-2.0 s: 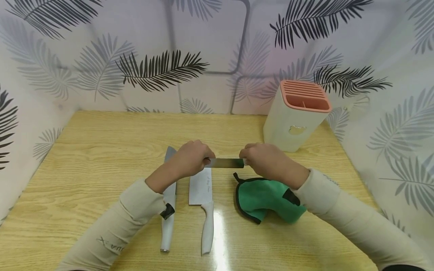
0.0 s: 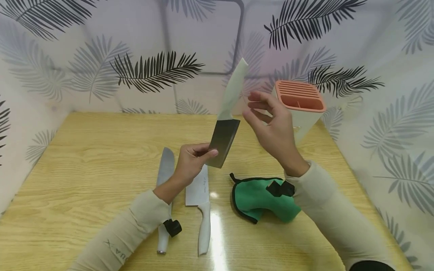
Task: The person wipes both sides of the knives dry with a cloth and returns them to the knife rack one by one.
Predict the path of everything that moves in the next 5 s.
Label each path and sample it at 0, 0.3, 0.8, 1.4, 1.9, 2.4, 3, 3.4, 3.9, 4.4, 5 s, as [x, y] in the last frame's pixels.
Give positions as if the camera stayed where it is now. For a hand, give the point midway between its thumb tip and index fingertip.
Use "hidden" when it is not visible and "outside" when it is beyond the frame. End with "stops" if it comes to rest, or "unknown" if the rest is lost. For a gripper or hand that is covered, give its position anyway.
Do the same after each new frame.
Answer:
narrow white-handled cleaver: [228, 120] [229, 122] [228, 125] [247, 112] [303, 43] [313, 31] [308, 50] [302, 73] [296, 76] [294, 81] [295, 82]
left hand: [218, 147] [221, 149] [223, 151] [224, 148] [222, 149] [221, 153] [219, 155] [218, 156] [219, 157] stops
right hand: [246, 106] [231, 99] [229, 104] [248, 85] [304, 12] [316, 5] [307, 31] [300, 54] [295, 67] [295, 71] [306, 69]

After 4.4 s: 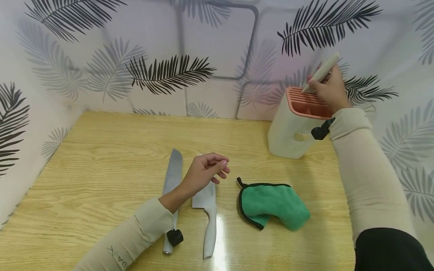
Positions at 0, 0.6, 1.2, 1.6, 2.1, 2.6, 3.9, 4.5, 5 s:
narrow white-handled cleaver: [309, 87] [310, 88] [322, 86] stops
broad white-handled cleaver: [205, 202] [205, 202] [205, 202] [205, 202] [205, 202] [209, 200] [219, 156] [219, 154] [213, 152]
left hand: [228, 161] [230, 161] [226, 163] [219, 171] [216, 170] [213, 166] [222, 184] [226, 187] [225, 185]
right hand: [307, 77] [318, 76] [294, 92] [237, 163] [219, 205] [217, 206] [225, 167] [225, 165] [261, 188]

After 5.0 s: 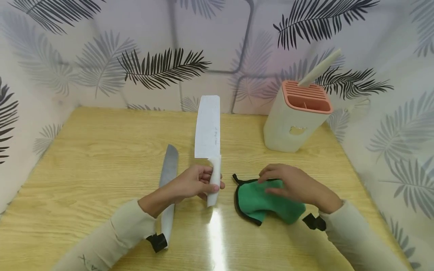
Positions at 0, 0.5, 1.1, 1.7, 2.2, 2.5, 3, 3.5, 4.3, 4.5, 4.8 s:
broad white-handled cleaver: [209, 148] [209, 147] [215, 149] [216, 127] [220, 155] [221, 151] [220, 153] [213, 124] [220, 126] [218, 131] [209, 134]
green cloth with black trim: [264, 199] [261, 199] [258, 142] [211, 151] [216, 138] [218, 129] [220, 126] [211, 150] [220, 154] [219, 156] [227, 171]
left hand: [221, 181] [222, 180] [226, 183] [223, 180] [228, 190] [228, 187] [227, 191] [224, 179] [227, 188] [226, 182] [223, 171]
right hand: [257, 183] [257, 195] [258, 139] [212, 146] [218, 130] [222, 125] [228, 124] [221, 141] [227, 147] [226, 158] [229, 168]

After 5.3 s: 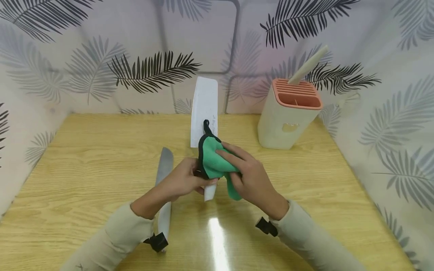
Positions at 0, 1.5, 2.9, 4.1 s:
broad white-handled cleaver: [203, 135] [202, 126] [211, 135] [217, 115]
green cloth with black trim: [218, 161] [230, 188] [230, 148] [221, 148]
left hand: [218, 174] [216, 156] [223, 165] [221, 174]
right hand: [225, 156] [228, 173] [228, 148] [227, 147]

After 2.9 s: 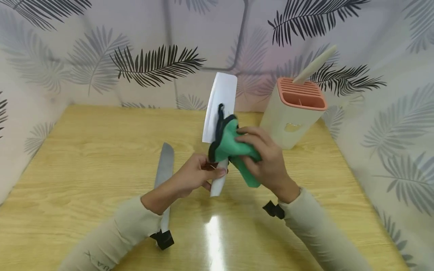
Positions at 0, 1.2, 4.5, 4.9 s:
broad white-handled cleaver: [214, 132] [221, 113] [231, 132] [228, 125]
green cloth with black trim: [234, 147] [224, 146] [246, 143] [244, 149]
left hand: [225, 163] [222, 172] [228, 166] [228, 161]
right hand: [232, 147] [231, 145] [246, 143] [245, 151]

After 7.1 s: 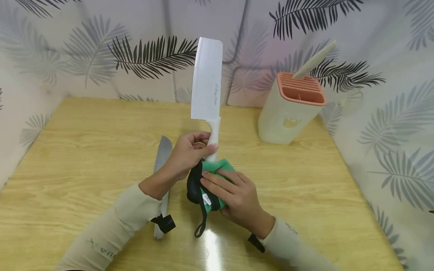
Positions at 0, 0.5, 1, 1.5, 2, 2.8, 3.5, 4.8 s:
broad white-handled cleaver: [207, 107] [193, 101] [207, 107] [200, 106] [206, 117] [217, 129] [222, 130] [241, 134]
green cloth with black trim: [207, 188] [203, 186] [224, 176] [225, 193] [233, 207] [252, 206] stops
left hand: [216, 142] [214, 137] [220, 140] [217, 141] [222, 149] [228, 159] [230, 160] [217, 144]
right hand: [208, 178] [209, 172] [228, 162] [231, 175] [237, 192] [230, 140] [229, 139] [249, 132]

